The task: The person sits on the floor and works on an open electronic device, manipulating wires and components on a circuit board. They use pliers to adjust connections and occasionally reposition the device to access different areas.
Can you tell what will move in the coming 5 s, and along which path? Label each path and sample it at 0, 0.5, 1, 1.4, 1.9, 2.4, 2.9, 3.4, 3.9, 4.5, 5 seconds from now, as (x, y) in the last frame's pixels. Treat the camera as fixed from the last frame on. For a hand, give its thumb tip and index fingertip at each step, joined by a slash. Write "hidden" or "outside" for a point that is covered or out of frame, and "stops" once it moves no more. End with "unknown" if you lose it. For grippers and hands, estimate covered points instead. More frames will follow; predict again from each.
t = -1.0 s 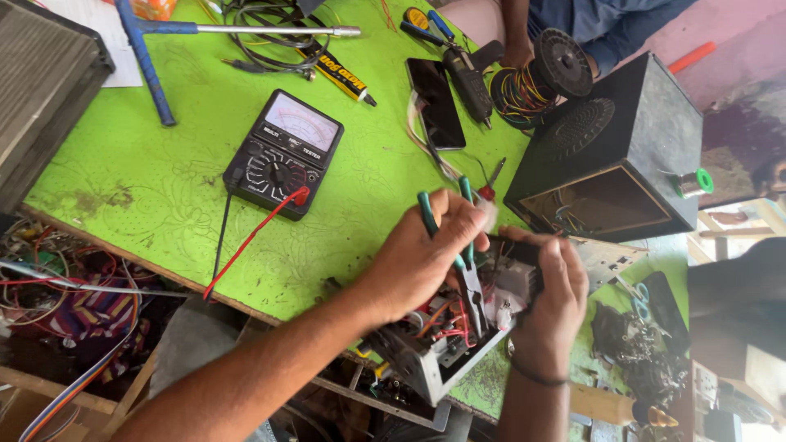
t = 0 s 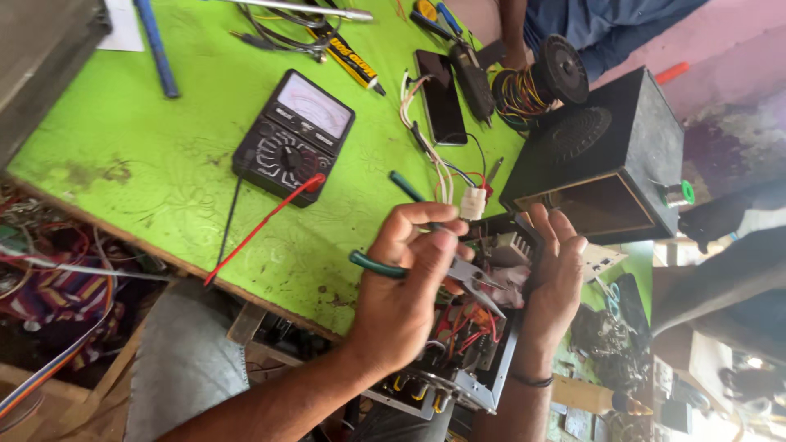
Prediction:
green-handled pliers: (440, 260) (464, 244) (445, 272) (445, 274) (445, 267) (467, 274) (447, 278) (453, 282) (447, 269) (430, 271) (431, 273)
open black amplifier chassis: (473, 317) (475, 318) (471, 318) (471, 316) (468, 315) (466, 316) (463, 314) (465, 316) (465, 314) (459, 313) (455, 311)
left hand: (444, 248)/(452, 226) (478, 218)/(476, 197) (467, 260)/(462, 242) (468, 264)/(464, 245) (466, 254)/(458, 239) (487, 268)/(441, 176) (457, 265)/(417, 195) (461, 269)/(427, 196) (452, 261)/(424, 195) (434, 252)/(412, 207) (432, 256)/(406, 219)
right hand: (586, 247)/(554, 215) (551, 299)/(561, 271) (539, 309)/(552, 283) (535, 309)/(539, 278) (533, 309)/(538, 283) (532, 310)/(537, 286) (530, 310)/(537, 284) (532, 312)/(535, 286) (531, 313)/(534, 283) (526, 314)/(531, 283) (523, 313)/(527, 283)

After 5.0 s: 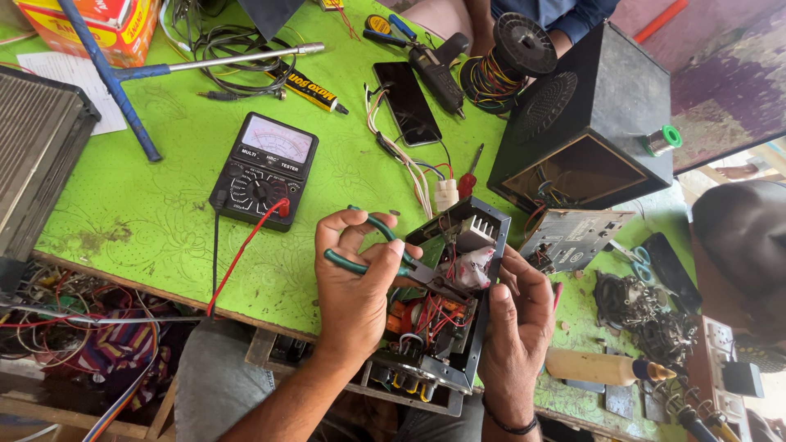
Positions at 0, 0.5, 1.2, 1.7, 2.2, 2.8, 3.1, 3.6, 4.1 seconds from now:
red-handled screwdriver: (469, 174) (469, 174) (514, 226) (588, 371) (576, 363) (590, 385) (585, 361) (575, 357) (580, 348)
right hand: (501, 287)/(504, 257) (530, 290)/(533, 265) (501, 253)/(510, 244) (634, 402)/(639, 387) (616, 392)/(627, 380) (620, 429)/(635, 423) (627, 399)/(634, 373) (623, 386)/(627, 368) (626, 383)/(635, 369)

